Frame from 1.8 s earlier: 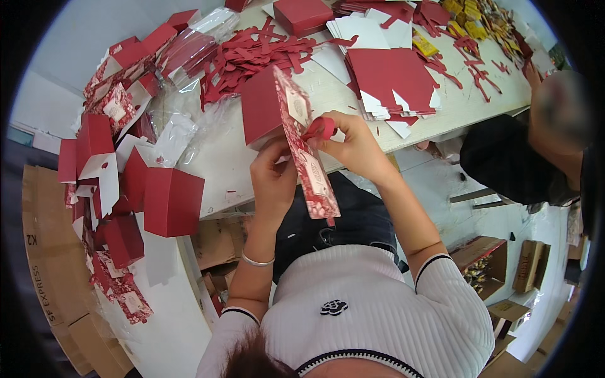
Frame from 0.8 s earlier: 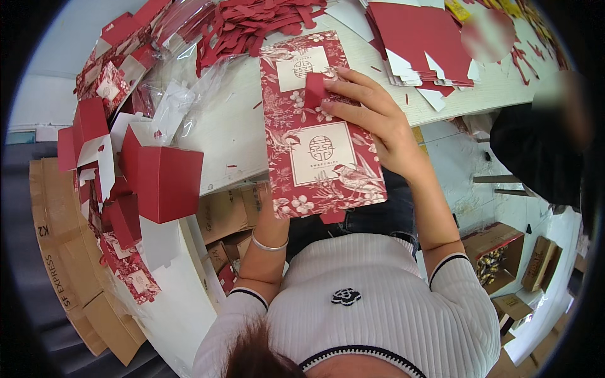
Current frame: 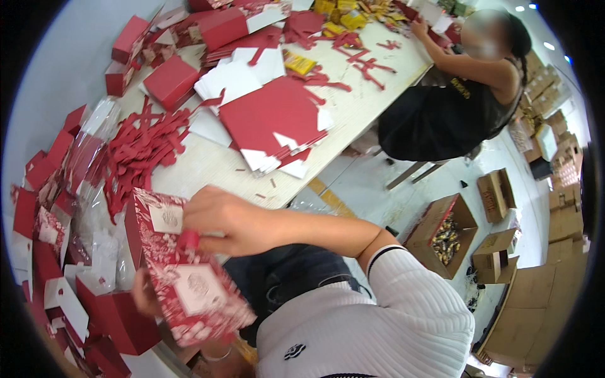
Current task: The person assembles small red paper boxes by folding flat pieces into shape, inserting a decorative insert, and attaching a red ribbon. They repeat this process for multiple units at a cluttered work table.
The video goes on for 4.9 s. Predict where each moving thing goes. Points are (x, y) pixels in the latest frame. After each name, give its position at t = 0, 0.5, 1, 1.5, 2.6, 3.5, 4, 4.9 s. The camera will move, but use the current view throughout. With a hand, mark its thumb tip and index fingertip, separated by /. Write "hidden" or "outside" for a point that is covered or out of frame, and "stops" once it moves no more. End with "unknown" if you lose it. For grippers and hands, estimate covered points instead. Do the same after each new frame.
red gift box with floral lid: (180, 265) (190, 252) (302, 24) (349, 46) (349, 46) (349, 46) hidden hidden
red gift box with floral lid: (269, 113) (269, 113) (269, 113) (261, 120) (158, 204) (183, 219) (199, 218) (192, 218)
red ribbon handle strip: (188, 243) (169, 238) hidden hidden hidden hidden hidden hidden
left hand: (183, 276)/(174, 264) (139, 251)/(132, 245) (159, 214)/(163, 191) (208, 233)/(211, 221) (134, 212)/(152, 193) (173, 233)/(145, 217) (185, 234)/(160, 200) (187, 235)/(169, 224)
right hand: (202, 246)/(193, 236) (230, 162)/(187, 138) (343, 22)/(336, 31) (241, 92)/(253, 84) (204, 192)/(170, 194) (205, 199)/(190, 156) (213, 199)/(204, 167) (210, 220)/(195, 195)

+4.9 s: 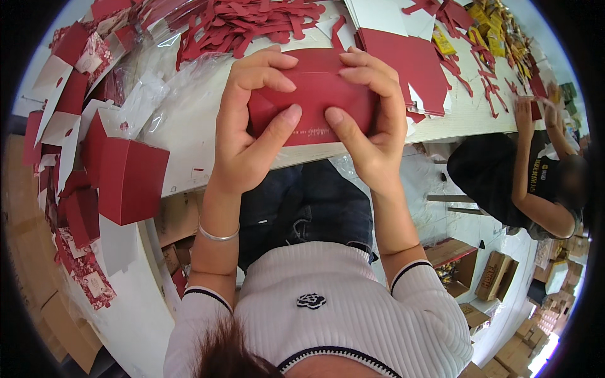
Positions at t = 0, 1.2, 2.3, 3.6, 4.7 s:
red gift box with floral lid: (312, 97) (344, 36) (278, 112) (273, 97) (273, 97)
red ribbon handle strip: hidden hidden hidden (345, 126) (293, 137)
left hand: (296, 111)/(287, 85) (233, 167)/(224, 77) (291, 165)/(287, 136) (288, 146)/(291, 125) (288, 147)/(288, 119)
right hand: (330, 112)/(341, 76) (337, 81)/(403, 15) (308, 156)/(298, 130) (398, 83)/(394, 75) (306, 145)/(307, 133)

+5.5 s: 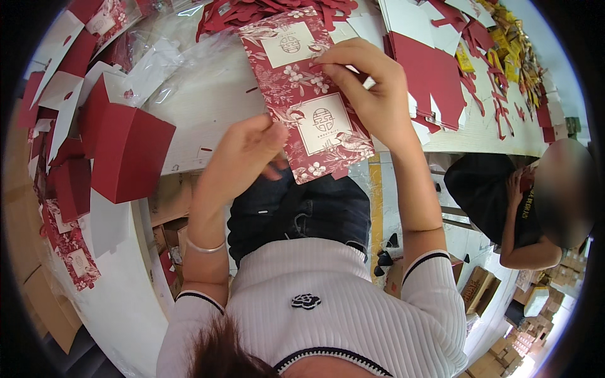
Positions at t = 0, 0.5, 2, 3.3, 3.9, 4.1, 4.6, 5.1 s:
red gift box with floral lid: (304, 93) (312, 107) (309, 99) (512, 56) (512, 56) hidden hidden hidden
red gift box with floral lid: (427, 74) (427, 74) (427, 74) (421, 74) (423, 40) (376, 71) (374, 80) (392, 82)
red ribbon handle strip: (320, 64) (310, 91) (320, 58) hidden hidden hidden hidden hidden
left hand: (289, 128)/(290, 131) (289, 111)/(301, 96) (281, 81)/(292, 60) (357, 121)/(365, 110) (404, 85)/outside (349, 65)/(335, 32) (170, 117)/(239, 8) (334, 103)/(305, 11)
right hand: (330, 68)/(326, 61) (329, 92)/(317, 82) (318, 52)/(307, 37) (413, 45)/(426, 44) outside/(425, 11) outside (371, 133)/(408, 40) (390, 95)/(424, 38)

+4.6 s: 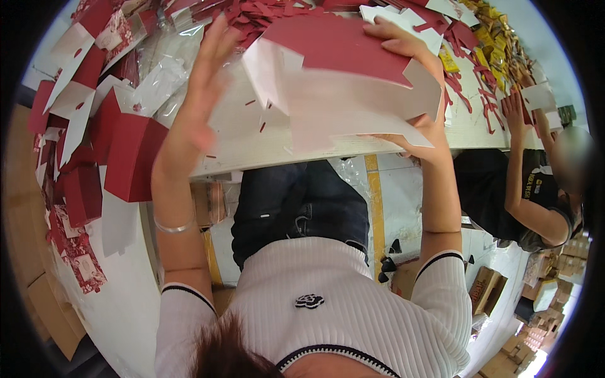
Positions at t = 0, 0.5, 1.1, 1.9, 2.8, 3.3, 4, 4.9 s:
red gift box with floral lid: (340, 80) (350, 82) (319, 82) (315, 30) (332, 56) (295, 84) (281, 93) (286, 86)
left hand: (186, 118)/(236, 30) (318, 106)/(291, 30) (279, 92)/(274, 53) (283, 53)/(275, 14) (307, 119)/(320, 48) (249, 69)/(290, 78) (272, 113)/(275, 101) (277, 12)/(314, 24)
right hand: (354, 129)/(374, 46) (368, 96)/(396, 43) (361, 82)/(356, 44) (341, 52)/(343, 16) (368, 34)/(379, 7) (337, 121)/(322, 127) (333, 70)/(332, 46) (381, 92)/(358, 64)

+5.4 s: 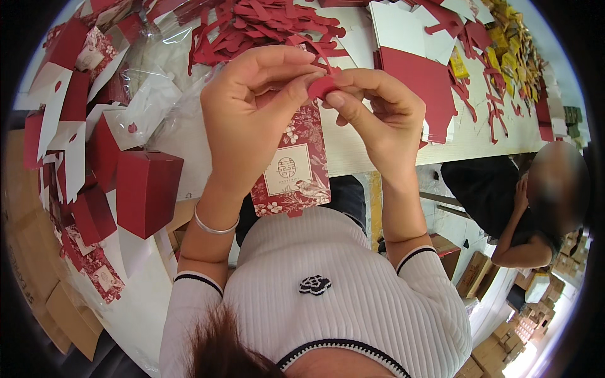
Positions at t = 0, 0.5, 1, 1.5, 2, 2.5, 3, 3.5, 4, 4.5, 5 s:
red gift box with floral lid: (291, 151) (291, 151) (291, 151) (303, 119) (306, 121) (310, 120) (298, 125) (304, 123) (308, 122) (335, 141) (450, 91)
red ribbon handle strip: (321, 87) (316, 91) (313, 117) (310, 121) (316, 119) (310, 113) (314, 103) (321, 93) (317, 90) (320, 52) hidden
left hand: (305, 75)/(303, 54) (309, 95)/(302, 71) (238, 129)/(240, 124) (297, 137)/(309, 138) (298, 144)/(305, 136) (270, 132)/(295, 121) (284, 125)/(296, 123) (288, 115)/(308, 109) (293, 141)/(296, 130) (281, 100)/(286, 78) (321, 41)/(335, 42)
right hand: (334, 100)/(334, 85) (327, 103)/(330, 84) (323, 124)/(319, 113) (316, 119)/(310, 109) (334, 124)/(322, 113) (324, 116)/(313, 107) (315, 106)/(309, 93) (311, 101)/(295, 88) (307, 96)/(298, 72) (343, 21)/(328, 13) (496, 92)/(469, 69)

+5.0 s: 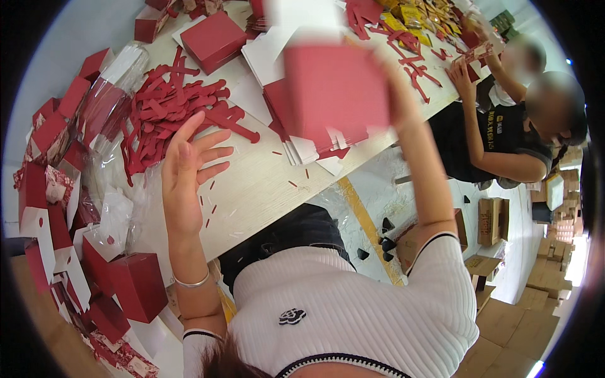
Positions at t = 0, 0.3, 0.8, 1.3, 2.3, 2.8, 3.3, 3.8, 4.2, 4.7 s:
red gift box with floral lid: (336, 90) (372, 16) stops
red gift box with floral lid: (281, 109) (281, 109) (299, 87) (190, 157) (156, 168) (159, 195) (201, 174) (189, 166) (186, 166) (190, 175)
left hand: (181, 137)/(206, 119) (252, 160)/(261, 147) (282, 158)/(237, 115) (201, 138)/(197, 108) (152, 195)/(118, 141) (123, 252)/(125, 168) (192, 252)/(142, 160) (159, 192)/(144, 164) (167, 183)/(127, 155) (178, 194)/(135, 142)
right hand: (378, 61)/(351, 53) (317, 56)/(320, 50) (290, 40)/(313, 52) (180, 55)/(156, 41) (200, 153)/(203, 63) (203, 206)/(216, 77) (216, 225)/(203, 221) (244, 215)/(259, 132) (214, 167)/(213, 86) (269, 119)/(227, 87)

